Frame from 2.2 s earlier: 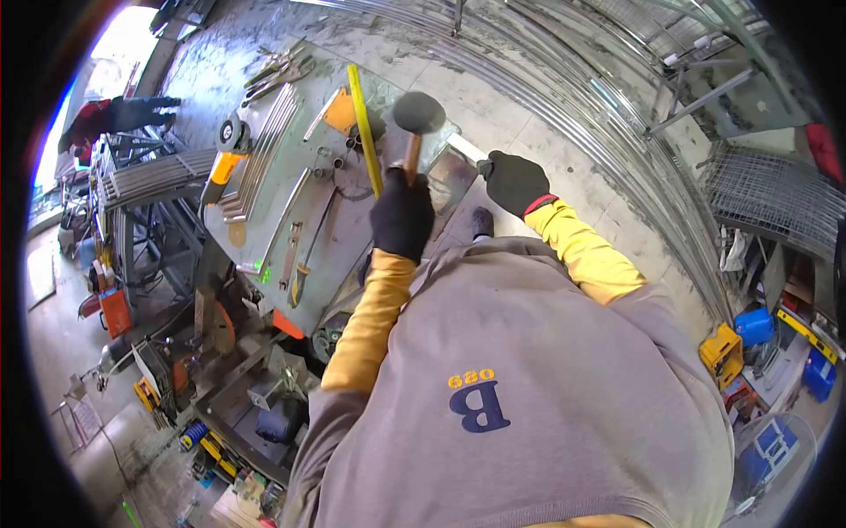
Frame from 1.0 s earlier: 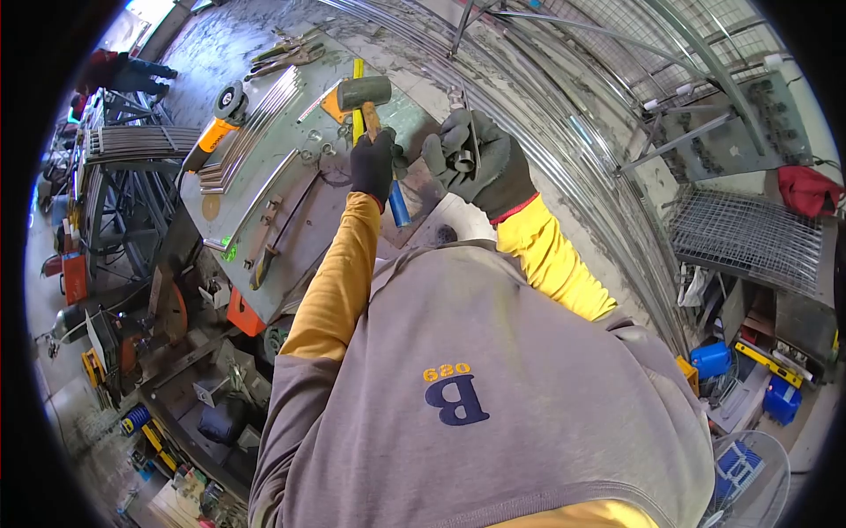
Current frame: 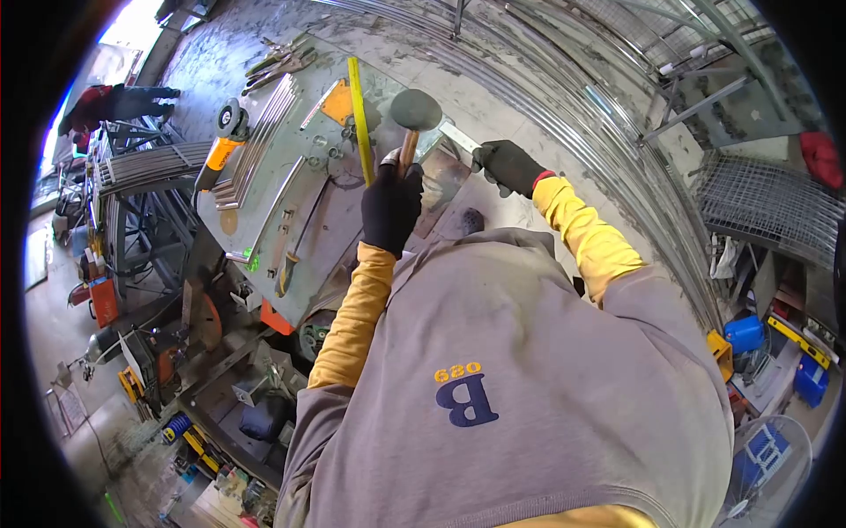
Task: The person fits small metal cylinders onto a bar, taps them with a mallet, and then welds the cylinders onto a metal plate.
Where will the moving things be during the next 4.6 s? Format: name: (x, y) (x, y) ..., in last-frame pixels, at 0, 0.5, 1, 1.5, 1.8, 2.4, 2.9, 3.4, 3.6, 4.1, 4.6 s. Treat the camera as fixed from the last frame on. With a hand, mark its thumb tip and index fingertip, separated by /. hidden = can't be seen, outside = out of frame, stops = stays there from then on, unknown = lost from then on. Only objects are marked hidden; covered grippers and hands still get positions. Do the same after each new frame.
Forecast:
rubber mallet with wooden handle: (408, 150) (378, 117) (397, 124) (388, 134) (386, 136) (385, 138) (397, 145) (419, 140) (419, 138) (405, 124) (382, 131)
narrow metal plate with cylinders: (469, 145) (468, 145) (470, 143) (482, 132) (482, 130) (485, 131) (472, 148) (468, 143) (468, 144) (468, 147) (490, 151)
left hand: (419, 170)/(410, 160) (406, 142)/(392, 138) (409, 135)/(400, 144) (400, 135)/(405, 146) (397, 136)/(403, 146) (397, 137)/(403, 145) (411, 157)/(408, 154) (428, 163)/(413, 146) (424, 161)/(409, 153) (415, 145)/(396, 144) (398, 136)/(399, 142)
right hand: (477, 154)/(477, 173) (477, 152)/(478, 172) (476, 149)/(478, 166) (497, 118)/(487, 126) (477, 119)/(469, 115) (475, 114)/(468, 111) (480, 157)/(481, 173) (479, 151)/(482, 171) (478, 154)/(484, 170) (474, 159)/(480, 167) (498, 140)/(486, 147)

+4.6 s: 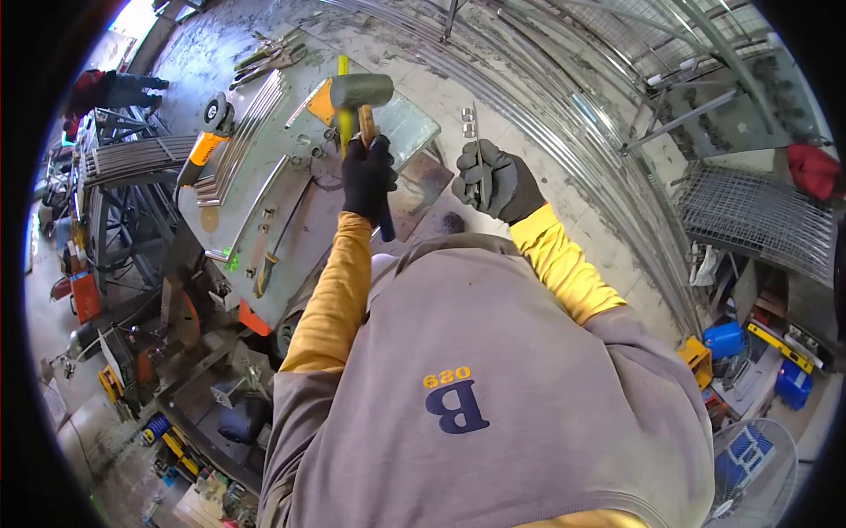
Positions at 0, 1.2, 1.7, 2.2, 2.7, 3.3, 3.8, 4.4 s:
rubber mallet with wooden handle: (368, 132) (360, 133) (361, 131) (361, 132) (361, 133) (397, 139) (377, 111) (359, 110)
narrow metal plate with cylinders: (475, 156) (484, 110) (477, 108) (480, 130) (461, 166) (463, 150) stops
left hand: (383, 137)/(383, 144) (377, 136)/(379, 142) (377, 136)/(379, 141) (377, 135)/(379, 141) (377, 136)/(379, 141) (408, 161)/(395, 140) (392, 140)/(385, 138) (383, 128)/(368, 134)
right hand: (483, 146)/(471, 152) (458, 115)/(443, 86) (476, 99)/(450, 87) (502, 118)/(483, 131) (462, 173)/(459, 185) (481, 161)/(482, 181) (472, 161)/(474, 178) (472, 160)/(474, 177)

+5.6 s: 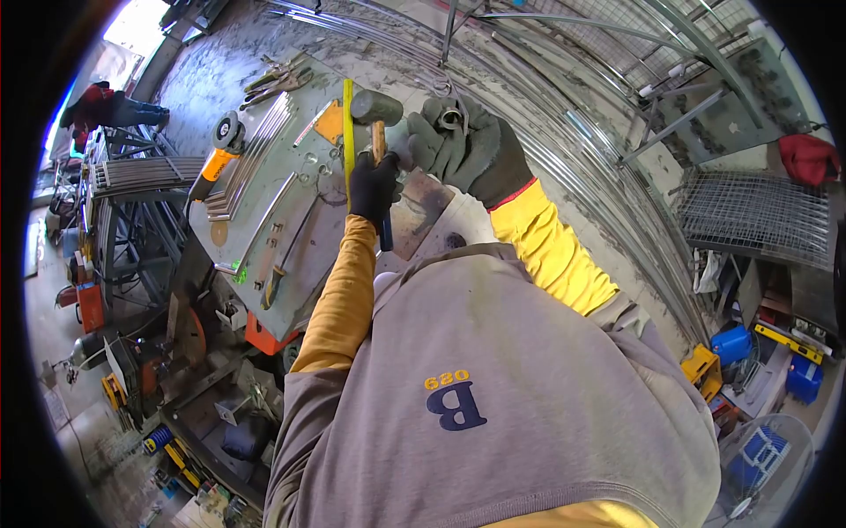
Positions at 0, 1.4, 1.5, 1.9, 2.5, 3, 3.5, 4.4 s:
rubber mallet with wooden handle: (378, 143) (382, 144) (382, 149) (267, 205) (253, 190) (249, 200) stops
narrow metal plate with cylinders: (456, 114) (463, 109) (476, 126) (516, 187) (498, 246) (429, 259) (332, 280) (295, 335)
bent L-shaped steel bar: (262, 220) (262, 220) (262, 220) (262, 220) (262, 220) (251, 230) (233, 288) (245, 345)
left hand: (394, 154)/(389, 164) (394, 169)/(385, 167) (391, 175)/(383, 169) (269, 227)/(259, 212) (244, 225)/(235, 211) (240, 260)/(238, 252) (229, 344)/(232, 337) (217, 372)/(222, 369)
right hand: (469, 101)/(447, 114) (473, 128)/(453, 132) (482, 142)/(470, 144) (523, 201)/(506, 196) (494, 252)/(483, 244) (421, 277)/(421, 255) (344, 273)/(331, 279) (280, 322)/(316, 340)

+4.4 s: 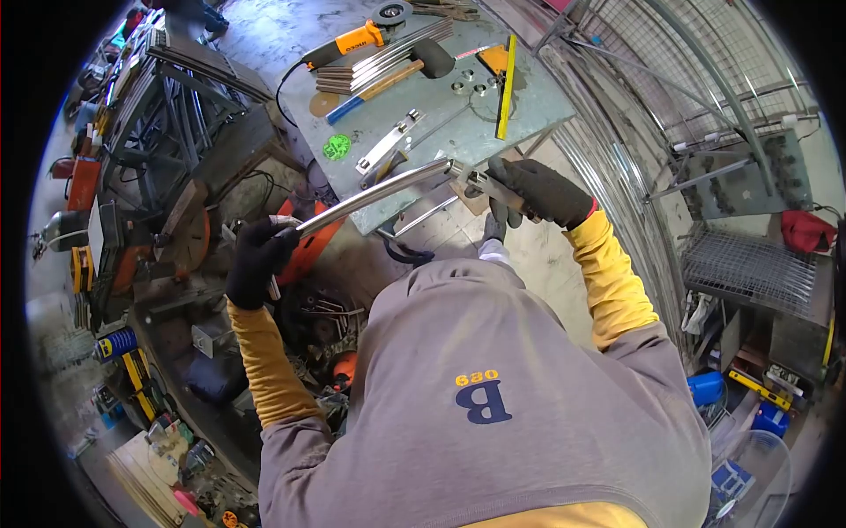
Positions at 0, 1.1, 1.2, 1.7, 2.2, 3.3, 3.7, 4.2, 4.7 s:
narrow metal plate with cylinders: (488, 186) (457, 216) (447, 209) (469, 197) (459, 209) (451, 216) (467, 221) (472, 225) (473, 228)
bent L-shaped steel bar: (364, 201) (449, 218) (444, 211) (451, 188) (405, 171) (463, 226) (467, 228) (472, 229) (473, 231)
left hand: (290, 230)/(297, 231) (398, 157)/(398, 162) (389, 143)/(394, 130) (347, 158)/(359, 151) (293, 135)/(303, 135) (378, 206)/(380, 161) (391, 216)/(396, 192) (373, 208)/(367, 150) (417, 216)/(399, 204)
right hand: (496, 160)/(496, 205) (438, 190)/(430, 224) (439, 179)/(425, 211) (460, 166)/(432, 191) (457, 181)/(435, 205) (457, 203)/(441, 226) (467, 207)/(452, 237) (478, 203)/(458, 234) (475, 210)/(457, 239)

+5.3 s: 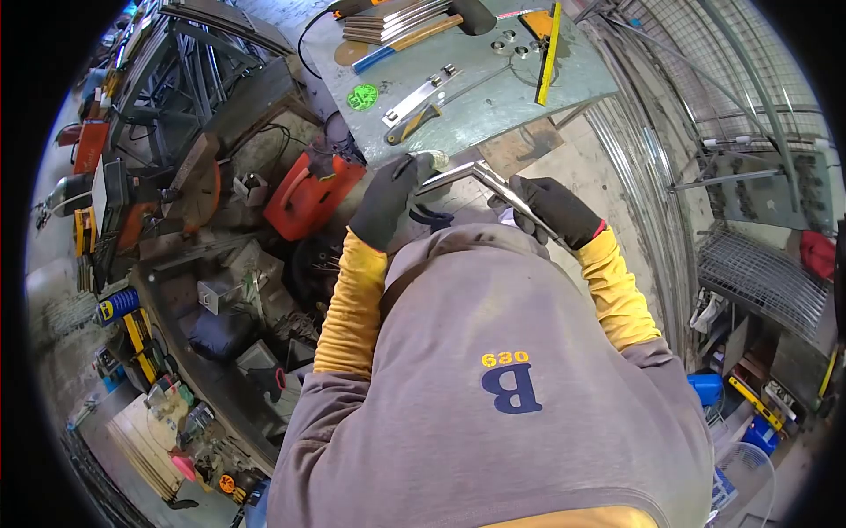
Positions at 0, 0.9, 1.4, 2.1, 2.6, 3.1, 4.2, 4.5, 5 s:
narrow metal plate with cylinders: (509, 195) (520, 205) (597, 220) (542, 158) (517, 144) stops
bent L-shaped steel bar: (509, 198) (514, 213) (403, 68) (405, 63) (408, 59) (421, 60) (414, 54) stops
left hand: (425, 159)/(432, 167) (459, 199)/(449, 186) (339, 112)/(342, 112) (357, 94)/(362, 94) (362, 88)/(365, 88) (366, 84)/(370, 87) (367, 117)/(353, 111) (364, 115)/(345, 101) (368, 114)/(345, 98)
right hand: (514, 181)/(496, 205) (530, 203)/(514, 226) (598, 208)/(580, 206) (533, 168)/(534, 164) (504, 202)/(501, 200) (583, 126)/(594, 115) (453, 93)/(458, 74) stops

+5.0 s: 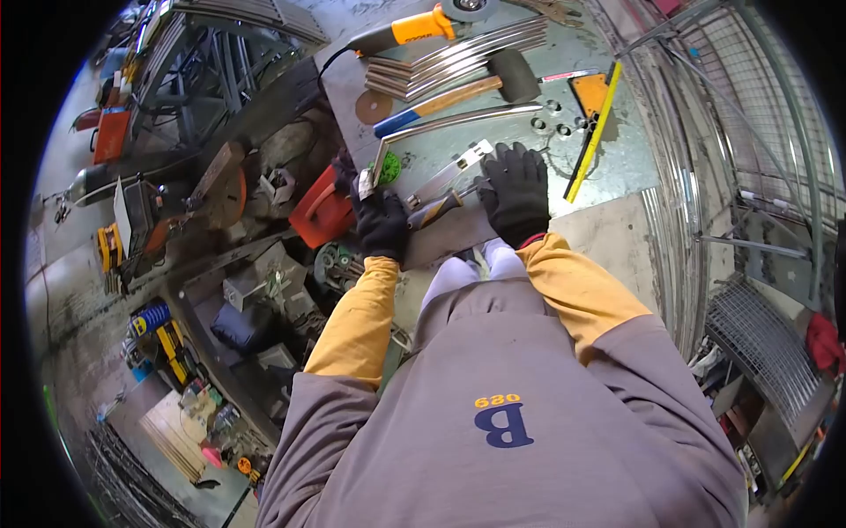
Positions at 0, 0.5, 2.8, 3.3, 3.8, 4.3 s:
left hand: (388, 192)/(365, 171) (386, 192)/(365, 171) (306, 294)/(307, 295) (290, 268)/(291, 272) (283, 269)/(285, 272) (287, 288)/(290, 281)
right hand: (483, 185)/(488, 159) (485, 186)/(489, 159) (392, 259)/(380, 251) (402, 256)/(394, 247) (400, 256)/(393, 247) (395, 257)/(378, 249)

